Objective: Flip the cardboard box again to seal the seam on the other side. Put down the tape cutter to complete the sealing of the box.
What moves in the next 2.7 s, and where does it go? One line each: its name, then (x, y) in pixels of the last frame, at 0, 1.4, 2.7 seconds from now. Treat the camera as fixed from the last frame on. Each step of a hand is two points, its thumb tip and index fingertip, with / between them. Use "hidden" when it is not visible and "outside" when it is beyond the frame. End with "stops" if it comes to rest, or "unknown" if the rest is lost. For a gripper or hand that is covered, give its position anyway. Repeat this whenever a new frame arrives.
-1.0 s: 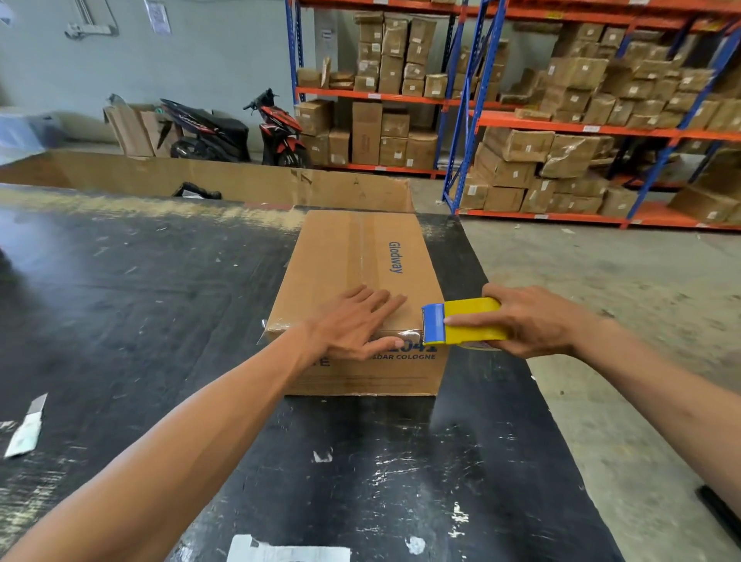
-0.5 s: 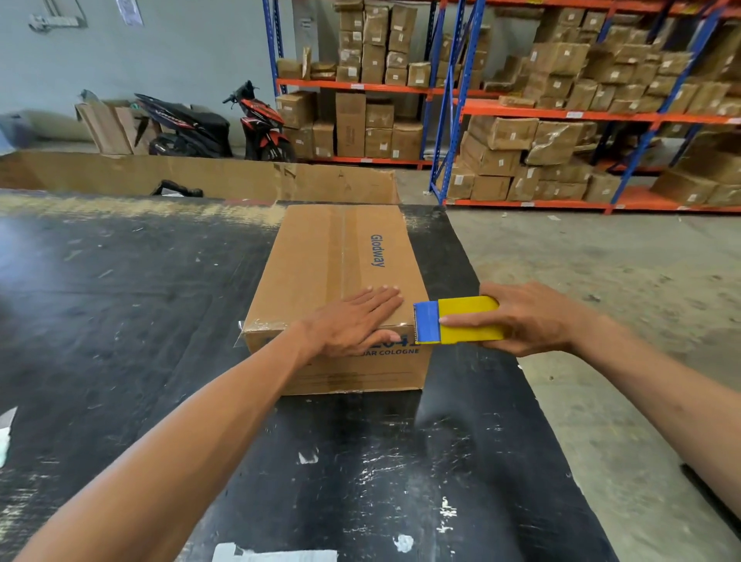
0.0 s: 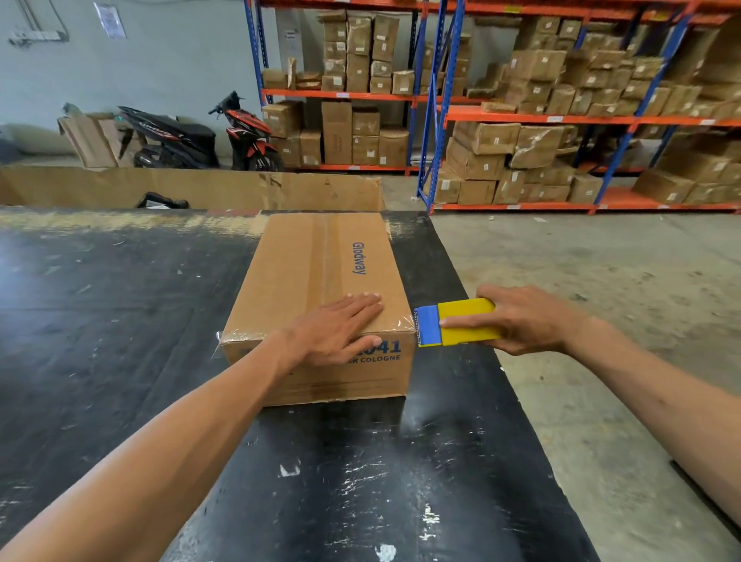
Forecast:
brown Glodway cardboard box: (321, 301) (321, 301) (323, 317)
yellow and blue tape cutter: (459, 322) (457, 329) (366, 420)
left hand: (381, 337)/(382, 300) (411, 316)/(389, 285) (312, 355)/(308, 290)
right hand: (477, 343)/(443, 314) (481, 361)/(449, 343) (371, 409)/(366, 394)

